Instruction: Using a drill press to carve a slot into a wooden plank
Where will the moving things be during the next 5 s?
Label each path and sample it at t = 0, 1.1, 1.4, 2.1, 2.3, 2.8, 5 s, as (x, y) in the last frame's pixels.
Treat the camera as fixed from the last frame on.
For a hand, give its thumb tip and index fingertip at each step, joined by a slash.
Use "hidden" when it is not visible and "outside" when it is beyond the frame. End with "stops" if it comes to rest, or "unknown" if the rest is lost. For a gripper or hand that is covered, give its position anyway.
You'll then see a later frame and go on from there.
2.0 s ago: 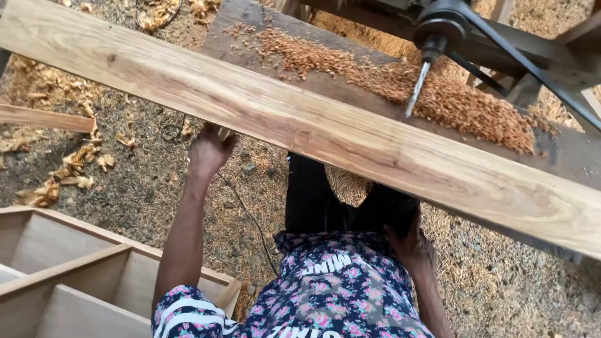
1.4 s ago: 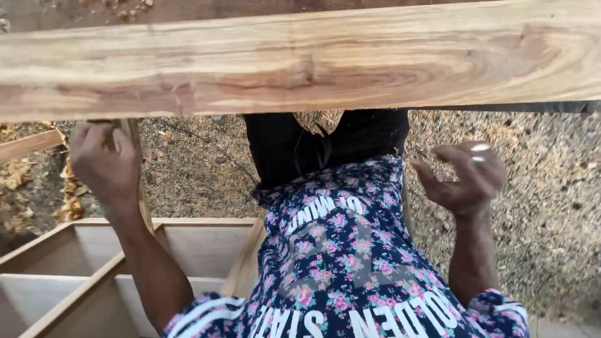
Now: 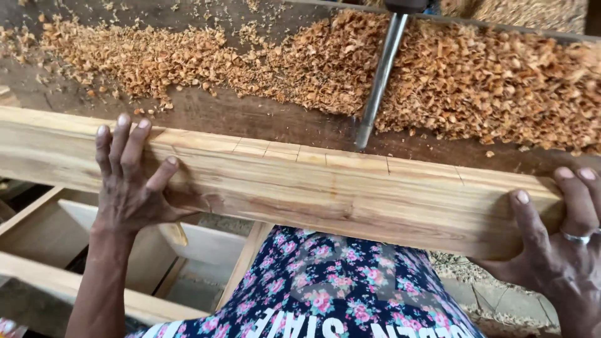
long wooden plank: (315, 191) (275, 193) (278, 187) (306, 186) (301, 192) (303, 184) (392, 142)
left hand: (209, 200)/(174, 157) (196, 192)/(184, 185) (195, 189)/(188, 187) (281, 200)/(262, 182) (249, 199)/(223, 164) (257, 170)/(248, 166) outside

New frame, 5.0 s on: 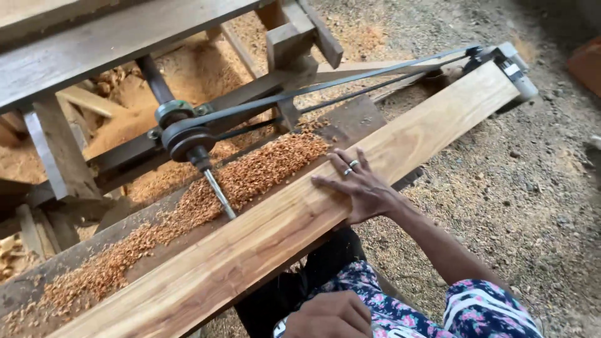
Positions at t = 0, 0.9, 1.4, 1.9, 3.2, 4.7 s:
long wooden plank: (277, 225) (281, 227) (244, 263) (230, 254) (225, 253) (226, 251)
right hand: (342, 225)/(314, 178) (348, 219)/(319, 179) (330, 223)/(318, 170) (313, 218)/(302, 173) (308, 218)/(297, 173) (310, 213)/(304, 173)

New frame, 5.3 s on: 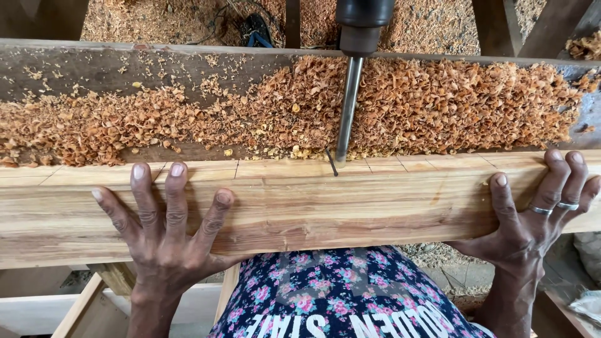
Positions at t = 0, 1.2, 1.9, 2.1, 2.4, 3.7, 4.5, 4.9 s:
long wooden plank: (300, 207) (301, 201) (302, 200) (302, 200) (301, 200) (289, 214) (293, 235) (301, 231)
left hand: (262, 246)/(227, 192) (262, 240)/(226, 186) (256, 242)/(225, 184) (253, 234)/(226, 183) (249, 229)/(224, 181) (248, 212)/(230, 200) (315, 148)/(283, 151) (266, 291)/(227, 230)
right hand: (449, 225)/(497, 173) (447, 223)/(502, 167) (452, 219)/(503, 164) (451, 221)/(504, 165) (455, 217)/(502, 164) (436, 254)/(487, 204) (436, 275)/(493, 225) (425, 256)/(479, 199)

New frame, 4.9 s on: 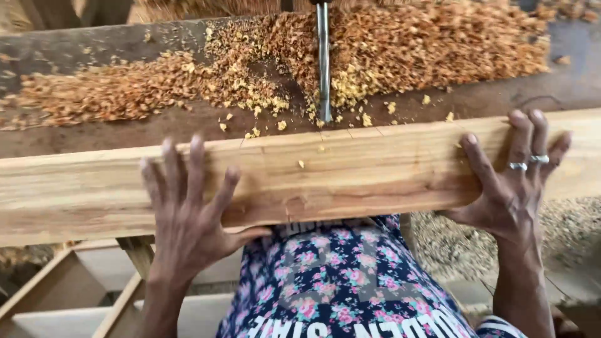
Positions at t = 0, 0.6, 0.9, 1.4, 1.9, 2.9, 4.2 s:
long wooden plank: (300, 178) (297, 172) (299, 170) (287, 169) (289, 174) (298, 169) (290, 164)
left hand: (272, 239)/(230, 163) (225, 184)/(226, 169) (223, 181)/(224, 166) (225, 176)/(218, 160) (247, 213)/(212, 154) (255, 225)/(215, 159) (233, 174)/(225, 155)
right hand: (427, 206)/(467, 137) (427, 188)/(463, 128) (424, 187)/(462, 126) (419, 190)/(458, 125) (422, 196)/(461, 125) (424, 199)/(468, 129) (420, 181)/(455, 124)

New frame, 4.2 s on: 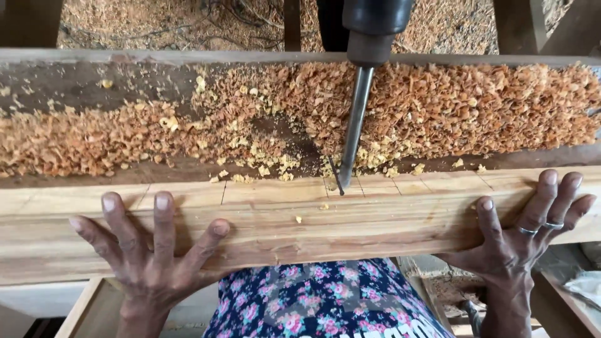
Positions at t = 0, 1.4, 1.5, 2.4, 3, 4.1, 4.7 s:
left hand: (227, 224)/(221, 226) (222, 219)/(222, 218) (219, 216)/(220, 218) (222, 210)/(220, 210) (240, 241)/(213, 209) (263, 264)/(227, 224) (230, 219)/(227, 221)
right hand: (433, 237)/(486, 195) (446, 232)/(492, 186) (443, 233)/(490, 186) (456, 227)/(498, 181) (439, 228)/(494, 175) (427, 255)/(482, 201) (426, 248)/(481, 199)

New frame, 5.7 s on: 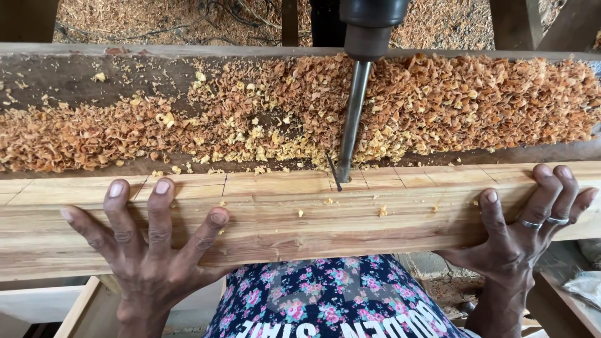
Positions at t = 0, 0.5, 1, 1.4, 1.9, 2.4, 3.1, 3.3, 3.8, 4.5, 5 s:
long wooden plank: (296, 216) (297, 214) (297, 213) (297, 207) (302, 209) (300, 221) (298, 217) (299, 214) (299, 210) (298, 204) (298, 220)
left hand: (224, 213)/(221, 209) (225, 212)/(220, 207) (226, 208)/(220, 203) (228, 204)/(217, 200) (259, 256)/(216, 196) (259, 267)/(222, 215) (255, 255)/(219, 212) (249, 245)/(218, 211) (255, 253)/(217, 203) (252, 240)/(213, 191) (262, 269)/(223, 212)
right hand: (431, 234)/(485, 187) (430, 232)/(489, 186) (434, 227)/(492, 181) (438, 230)/(495, 177) (441, 224)/(498, 170) (427, 254)/(480, 196) (427, 251)/(480, 192) (426, 249)/(480, 190) (428, 245)/(485, 184) (435, 228)/(493, 174) (425, 250)/(482, 193)

